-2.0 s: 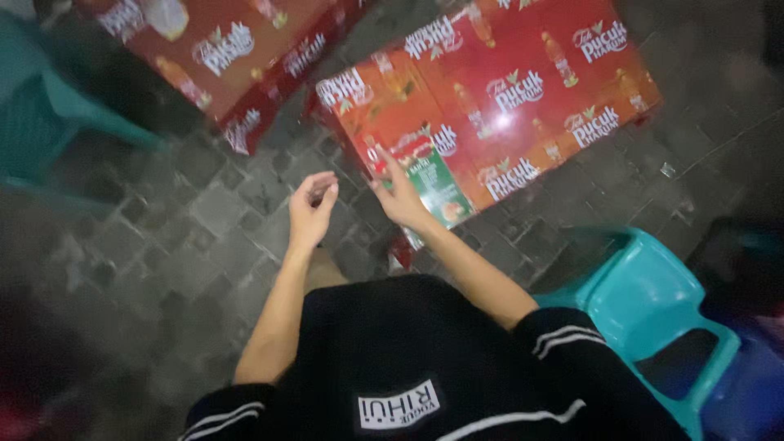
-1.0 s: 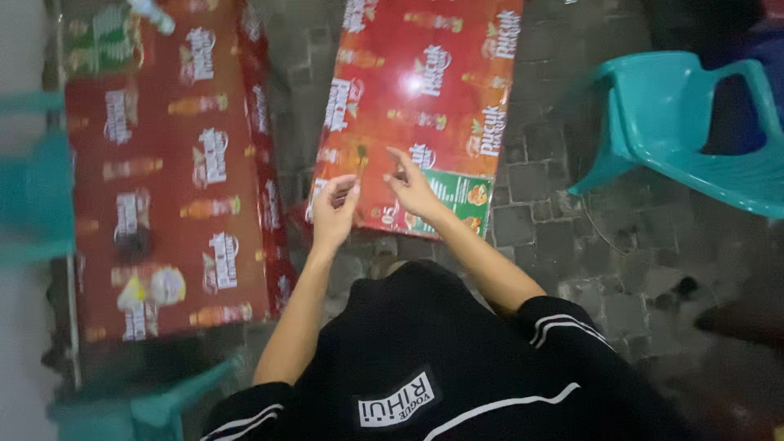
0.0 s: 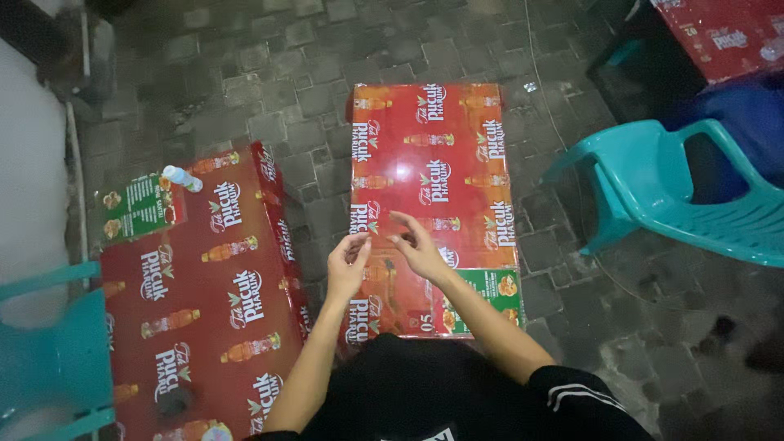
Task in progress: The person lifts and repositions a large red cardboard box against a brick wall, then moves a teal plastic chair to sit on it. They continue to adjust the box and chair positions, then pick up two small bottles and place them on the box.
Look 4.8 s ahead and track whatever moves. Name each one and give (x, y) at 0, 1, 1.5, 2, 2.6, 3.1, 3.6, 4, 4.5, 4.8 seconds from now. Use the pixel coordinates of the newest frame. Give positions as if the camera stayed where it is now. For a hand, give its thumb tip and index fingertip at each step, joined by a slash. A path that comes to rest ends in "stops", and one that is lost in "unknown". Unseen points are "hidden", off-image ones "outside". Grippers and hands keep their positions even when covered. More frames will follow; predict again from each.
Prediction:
red and orange table with green menu: (431, 196) (431, 196) (431, 196) (431, 196) (431, 196) (433, 230) (431, 231) (432, 229) (444, 226) (458, 230)
left hand: (368, 245)/(369, 236) (419, 238)/(420, 230) (445, 254)/(444, 250) (394, 283)/(392, 277) (354, 291)/(344, 283) (356, 285)/(339, 277) (357, 285)/(340, 281) (356, 284)/(341, 283) (368, 284)/(354, 287) (384, 295)/(368, 300)
right hand: (393, 239)/(393, 214) (441, 245)/(445, 223) (469, 253)/(468, 234) (462, 280)/(463, 266) (471, 280)/(479, 264) (511, 290)/(534, 283) (512, 287)/(530, 289) (510, 286)/(519, 292) (525, 275)/(534, 281) (537, 277)/(546, 285)

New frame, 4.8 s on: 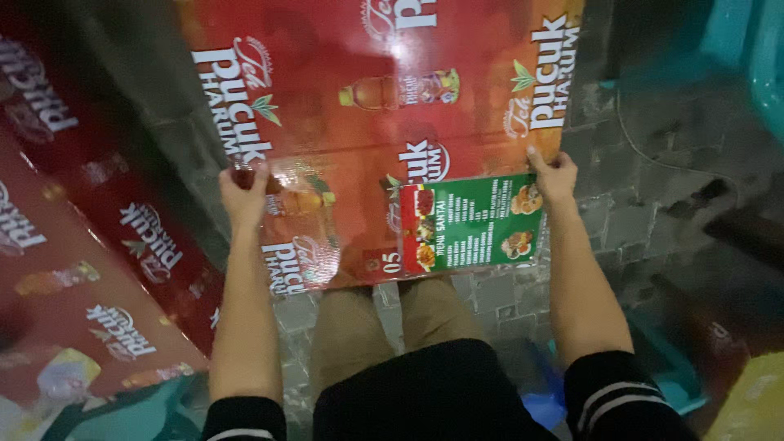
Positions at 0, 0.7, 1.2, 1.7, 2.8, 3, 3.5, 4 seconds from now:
red and orange table with green menu: (392, 67) (437, 89) (445, 51) (446, 49) (441, 49) (440, 50) (447, 41) (456, 35)
left hand: (264, 165)/(241, 168) (314, 174)/(283, 176) (322, 180)/(296, 180) (317, 164)/(274, 159) (296, 107)/(278, 113) (296, 109)/(279, 118) (304, 108)/(288, 113) (313, 92)/(294, 95)
right hand: (527, 145)/(536, 154) (568, 131)/(577, 145) (566, 130)/(574, 140) (575, 59)/(599, 45) (583, 43)/(584, 52) (583, 43)/(584, 50) (598, 32)/(599, 40) (615, 19)/(614, 25)

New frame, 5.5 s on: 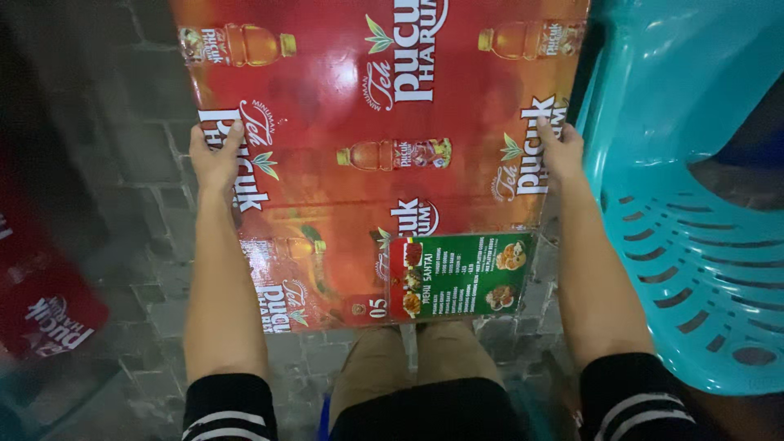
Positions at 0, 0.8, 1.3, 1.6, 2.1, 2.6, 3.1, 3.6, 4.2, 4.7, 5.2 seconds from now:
red and orange table with green menu: (386, 92) (392, 102) (359, 72) stops
teal plastic armchair: (680, 172) (680, 172) (680, 172) (680, 172) (680, 172) (680, 172) (680, 172) (680, 172) (677, 176) (659, 176) (732, 139)
left hand: (240, 115)/(222, 116) (270, 148)/(210, 128) (348, 243)/(328, 226) (387, 257)/(377, 235) (449, 317)/(446, 291) (566, 362)/(567, 336) (654, 331)/(649, 310) (624, 272)/(612, 253) (568, 177)/(546, 153) (546, 186)/(514, 173) (574, 141)/(537, 117)
right hand: (537, 110)/(537, 119) (525, 129)/(575, 107) (494, 210)/(529, 170) (544, 261)/(578, 230) (603, 355)/(632, 333) (655, 371)/(685, 341) (776, 366)/outside (775, 295)/outside (747, 169)/outside (765, 162)/outside outside

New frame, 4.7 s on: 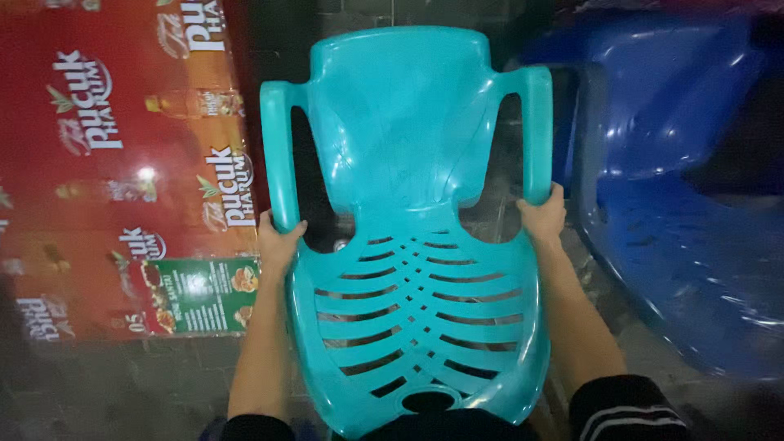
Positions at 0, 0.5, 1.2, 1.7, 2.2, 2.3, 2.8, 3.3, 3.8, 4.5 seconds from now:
teal plastic armchair: (407, 214) (402, 186) outside outside outside outside outside outside hidden hidden
left hand: (305, 223)/(281, 211) (260, 186)/(219, 166) outside outside outside outside outside outside outside outside
right hand: (517, 202)/(547, 184) (549, 159)/(591, 135) outside outside outside outside unknown

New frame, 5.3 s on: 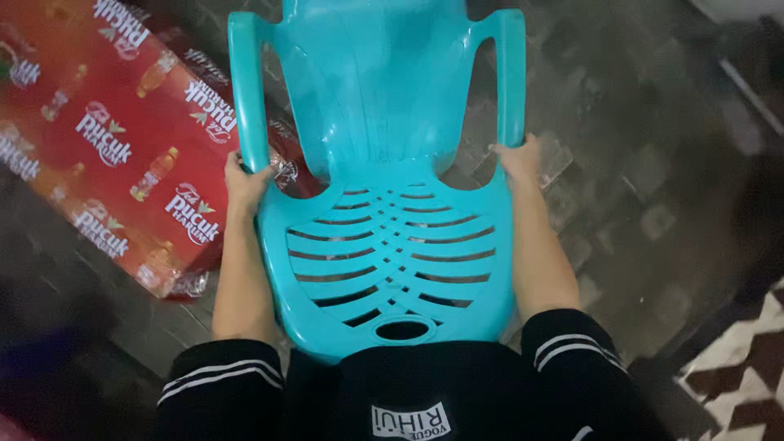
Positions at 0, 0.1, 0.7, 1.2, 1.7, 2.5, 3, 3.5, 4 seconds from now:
teal plastic armchair: (383, 178) (386, 172) (389, 167) (370, 170) (352, 138) (338, 66) (312, 45) (300, 14) (311, 11)
left hand: (275, 165)/(251, 149) (277, 166)/(250, 150) (287, 163)/(267, 150) (273, 182)/(249, 177) (258, 164)/(233, 164) (252, 123)/(221, 131) (222, 97)/(188, 110) (234, 91)/(210, 105) (269, 95)/(255, 114)
right hand: (491, 147)/(518, 134) (492, 134)/(514, 123) (483, 116)/(508, 106) (449, 103)/(473, 87) (428, 59)/(450, 41) outside outside outside outside

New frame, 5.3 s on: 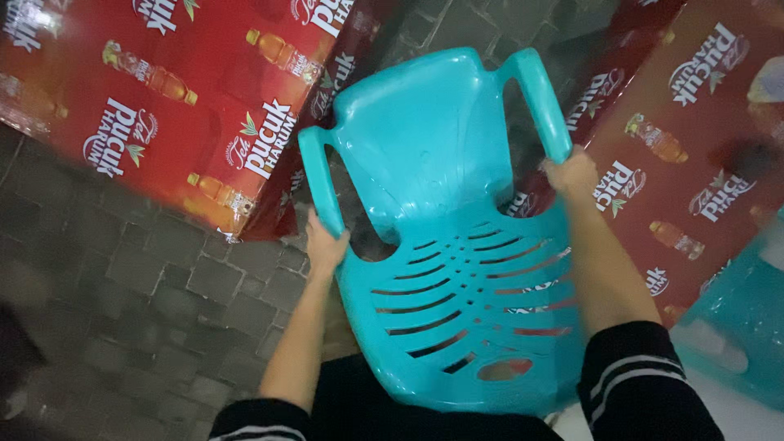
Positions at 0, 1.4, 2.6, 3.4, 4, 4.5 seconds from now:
teal plastic armchair: (447, 233) (460, 222) (492, 156) (485, 155) (480, 147) (480, 161)
left hand: (345, 231)/(309, 206) (416, 137)/(421, 108) (366, 135)/(366, 105) (368, 148)/(338, 125) (361, 149)/(329, 145) (390, 141)/(380, 117)
right hand: (545, 166)/(568, 159) (539, 151)/(571, 131) (445, 97)/(467, 54) (369, 136)/(368, 98) (370, 113)/(366, 68) (410, 133)/(423, 97)

